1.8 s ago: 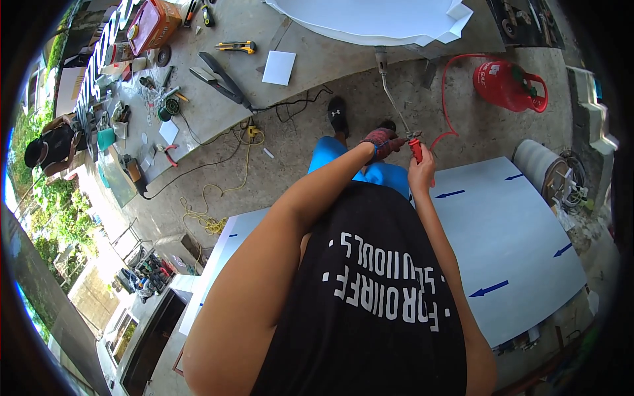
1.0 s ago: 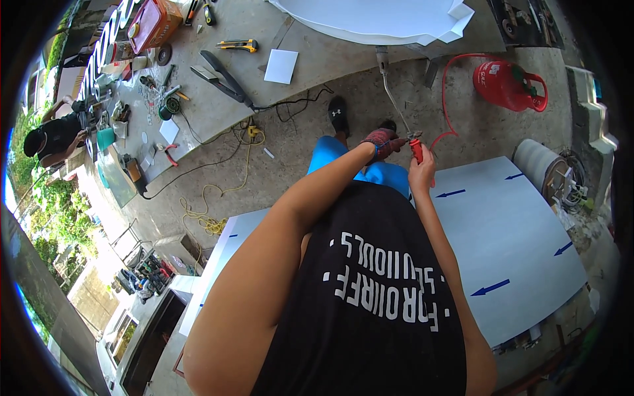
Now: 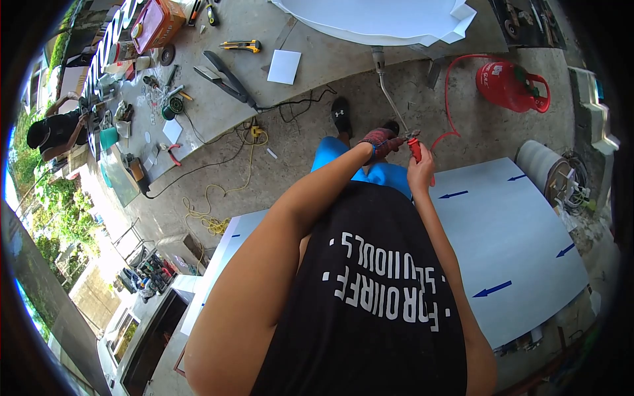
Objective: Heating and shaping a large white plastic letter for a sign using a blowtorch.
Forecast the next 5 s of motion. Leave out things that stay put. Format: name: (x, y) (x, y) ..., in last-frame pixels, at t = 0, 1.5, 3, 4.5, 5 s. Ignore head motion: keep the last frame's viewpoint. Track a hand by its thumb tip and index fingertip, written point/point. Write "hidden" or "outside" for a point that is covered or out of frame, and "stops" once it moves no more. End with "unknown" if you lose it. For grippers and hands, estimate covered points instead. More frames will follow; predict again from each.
left hand: (402, 140)/(397, 145) (394, 16)/(382, 27) (305, 27)/(311, 32) (396, 28)/(388, 38) (393, 27)/(384, 37)
right hand: (414, 156)/(420, 142) (416, 165)/(423, 153) (413, 160)/(420, 147) (425, 160)/(433, 146) (421, 158)/(428, 145)

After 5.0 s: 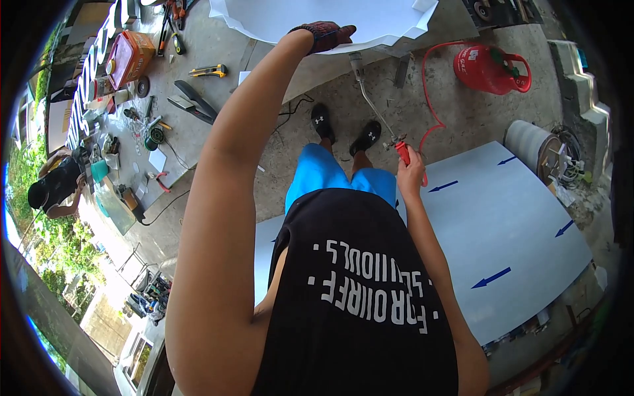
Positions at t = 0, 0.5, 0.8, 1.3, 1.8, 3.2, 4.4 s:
red-handled gas blowtorch: (379, 115) (371, 115) (366, 115) (367, 114) (377, 113) (378, 114) (361, 114)
left hand: (353, 31)/(348, 42) (275, 23)/(276, 23) (251, 78)/(255, 79) (263, 102)/(268, 105) (264, 103)/(270, 107) (266, 109)/(273, 113) unknown
right hand: (401, 159)/(407, 145) (397, 159)/(402, 144) (393, 159)/(398, 144) (394, 159)/(399, 143) (400, 159)/(406, 145) (403, 158)/(408, 144) (388, 159)/(392, 143)

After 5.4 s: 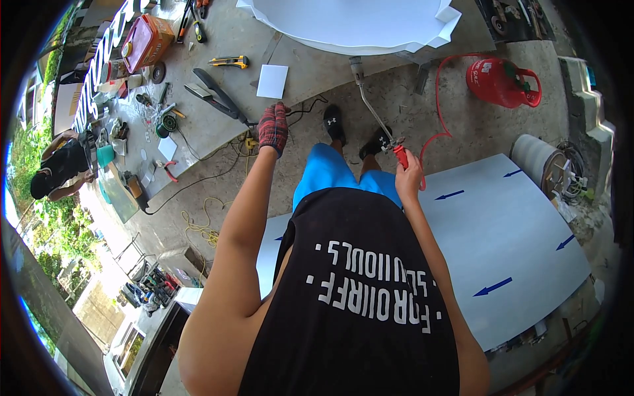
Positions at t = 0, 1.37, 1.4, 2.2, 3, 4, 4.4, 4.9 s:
red-handled gas blowtorch: (377, 118) (382, 119) (383, 119) (390, 124) (390, 123) (387, 122) (392, 120) (397, 118)
left hand: (280, 105)/(283, 111) (282, 75)/(289, 80) (283, 67)/(289, 72) (371, 31)/(360, 45) (375, 34)/(365, 45) (236, 67)/(243, 70) (262, 99)/(266, 102) (263, 103)/(267, 106)
right hand: (400, 162)/(406, 148) (403, 165)/(410, 151) (404, 165)/(410, 151) (409, 169)/(416, 156) (409, 170)/(416, 157) (409, 167)/(416, 153) (411, 166)/(418, 153) (415, 165)/(422, 152)

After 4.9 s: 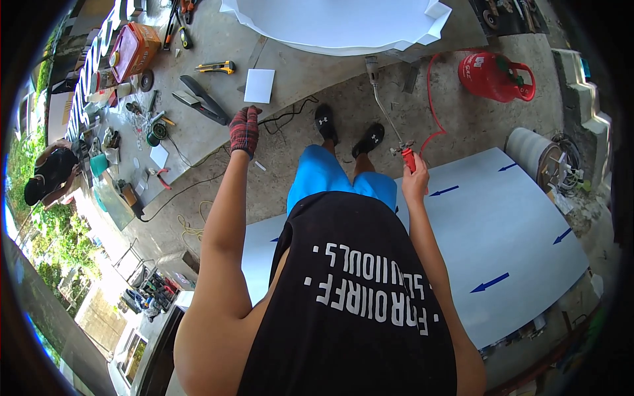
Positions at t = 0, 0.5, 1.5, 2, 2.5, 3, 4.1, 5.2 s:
red-handled gas blowtorch: (388, 118) (382, 118) (366, 118) (367, 119) (373, 119) (378, 119) (372, 121) (415, 143)
right hand: (407, 165)/(414, 151) (402, 165)/(409, 151) (391, 163)/(396, 148) (392, 164)/(397, 149) (394, 164)/(400, 150) (399, 164)/(406, 151) (396, 167)/(402, 153) (418, 190)/(427, 181)

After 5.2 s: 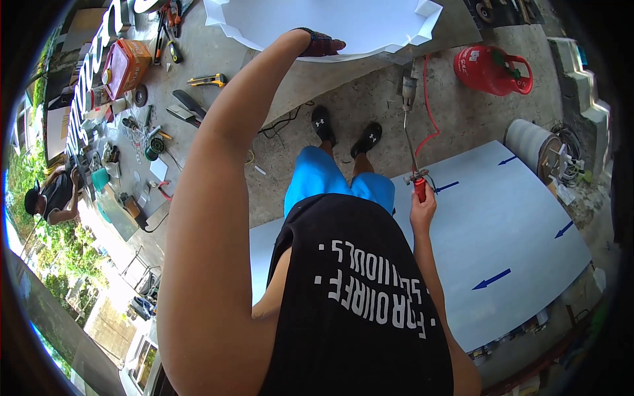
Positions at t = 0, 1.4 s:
red-handled gas blowtorch: (410, 144) (380, 140)
left hand: (343, 47)/(334, 58) (337, 39)/(334, 42)
right hand: (414, 191)/(423, 181) (402, 186)/(409, 173)

